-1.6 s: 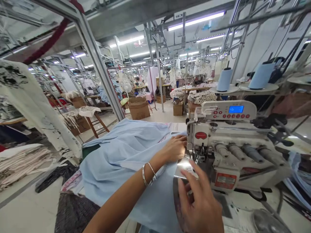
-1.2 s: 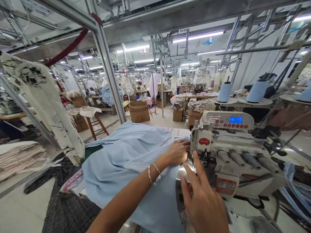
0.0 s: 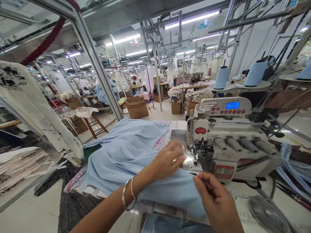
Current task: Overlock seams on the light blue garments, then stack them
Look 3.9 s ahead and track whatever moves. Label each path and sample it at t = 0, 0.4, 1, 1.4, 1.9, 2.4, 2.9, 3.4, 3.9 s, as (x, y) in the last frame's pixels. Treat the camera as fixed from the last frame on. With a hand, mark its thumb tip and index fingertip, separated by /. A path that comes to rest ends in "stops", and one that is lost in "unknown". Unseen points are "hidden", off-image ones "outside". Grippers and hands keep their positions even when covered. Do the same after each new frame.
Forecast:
light blue garment panel: (138, 168) (151, 175) (147, 159) (123, 160) (123, 160) (123, 160) (123, 160) (123, 160) (132, 160)
light blue garment panel: (170, 225) (170, 225) (170, 225) outside outside (162, 209) (158, 184) (160, 174) (162, 174)
left hand: (184, 157)/(182, 161) (187, 159)/(170, 156) (176, 154)/(178, 151) outside outside (160, 175)/(169, 152) (173, 150)/(179, 148) (190, 178)/(205, 177) (193, 163)/(188, 166)
right hand: (195, 176)/(194, 180) (201, 183)/(197, 181) (230, 206)/(232, 210) outside outside (196, 202)/(199, 209) (191, 195)/(187, 190) (202, 186)/(198, 179) (194, 186)/(191, 193)

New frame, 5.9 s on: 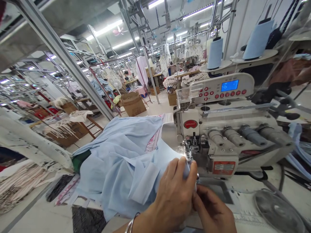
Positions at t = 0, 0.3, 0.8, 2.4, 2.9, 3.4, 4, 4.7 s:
light blue garment panel: (114, 172) (113, 172) (116, 171) (112, 166) (106, 169) (98, 179) (86, 186) (76, 213)
light blue garment panel: (143, 181) (144, 180) (147, 179) (141, 168) (136, 175) (144, 181) (137, 191) (149, 216)
red-handled thread snips: (299, 180) (299, 180) (299, 180) (299, 180) (302, 186) (220, 164) (218, 177) (216, 195)
left hand: (191, 181)/(195, 163) (187, 179)/(192, 161) (181, 195)/(192, 189) (175, 157)/(185, 153) (170, 147)/(170, 150) (168, 155)/(165, 153) (156, 160)/(154, 158) (170, 207)/(171, 215)

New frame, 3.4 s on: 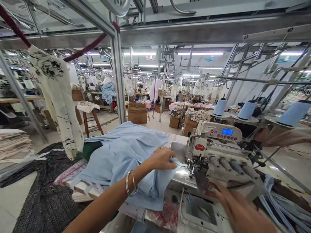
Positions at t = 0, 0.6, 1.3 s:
light blue garment panel: (121, 165) (119, 165) (120, 177)
light blue garment panel: (151, 181) (149, 185) (158, 205)
red-handled thread snips: (212, 189) (210, 202) (206, 222)
left hand: (176, 166)/(173, 164) (169, 165)/(168, 163) (180, 197)/(177, 205)
right hand: (211, 194)/(206, 179) (188, 167)/(189, 167) (192, 210)/(190, 211)

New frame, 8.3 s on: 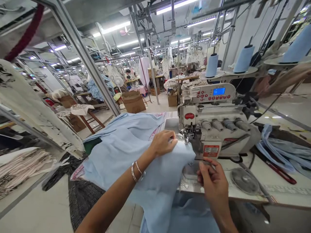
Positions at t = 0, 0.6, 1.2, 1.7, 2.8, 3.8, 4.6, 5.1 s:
light blue garment panel: (141, 168) (135, 164) (133, 174) (132, 166) (167, 165) stops
light blue garment panel: (190, 214) (190, 214) (190, 214) (190, 214) (190, 214) outside (125, 161) (126, 164)
light blue garment panel: hidden hidden hidden hidden hidden (197, 224) (197, 224) outside
left hand: (176, 140)/(175, 140) (172, 167)/(177, 162) (179, 178)/(181, 171) (177, 147)/(174, 148) (183, 199)/(187, 196) outside (137, 166)/(142, 161) outside
right hand: (201, 163)/(204, 160) (213, 225)/(211, 223) (187, 171)/(188, 178) (180, 167)/(179, 171) (228, 214)/(227, 211) outside (178, 217)/(179, 221) outside

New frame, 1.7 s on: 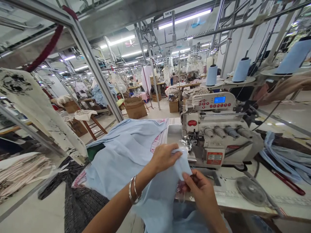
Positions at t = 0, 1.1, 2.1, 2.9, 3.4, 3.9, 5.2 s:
light blue garment panel: (136, 172) (171, 171) stops
light blue garment panel: (192, 223) (192, 223) outside (127, 167) (128, 170) stops
light blue garment panel: hidden hidden outside outside outside outside (133, 175)
left hand: (180, 153)/(177, 154) (188, 208)/(192, 205) outside (141, 172)/(145, 167) outside outside unknown
right hand: (184, 174)/(183, 178) (236, 227)/(234, 224) outside (182, 229)/outside outside outside (144, 214)/(134, 216)

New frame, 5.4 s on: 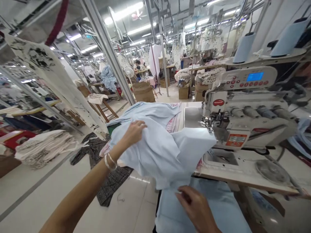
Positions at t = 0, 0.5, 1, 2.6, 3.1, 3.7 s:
light blue garment panel: (192, 144) (192, 144) (191, 149) (184, 153) (180, 141) (176, 137)
light blue garment panel: (155, 152) (148, 146) (164, 140) (171, 127) (168, 130) (166, 131)
left hand: (141, 132)/(148, 130) (195, 186)/(196, 173) (203, 138)/(205, 140) (196, 132)/(197, 132) (205, 142)/(213, 134) (200, 135)/(211, 134)
right hand: (176, 192)/(177, 192) (193, 185)/(194, 188) (205, 146)/(201, 141) (199, 151)/(200, 163) (208, 150)/(205, 153) (207, 146)/(204, 147)

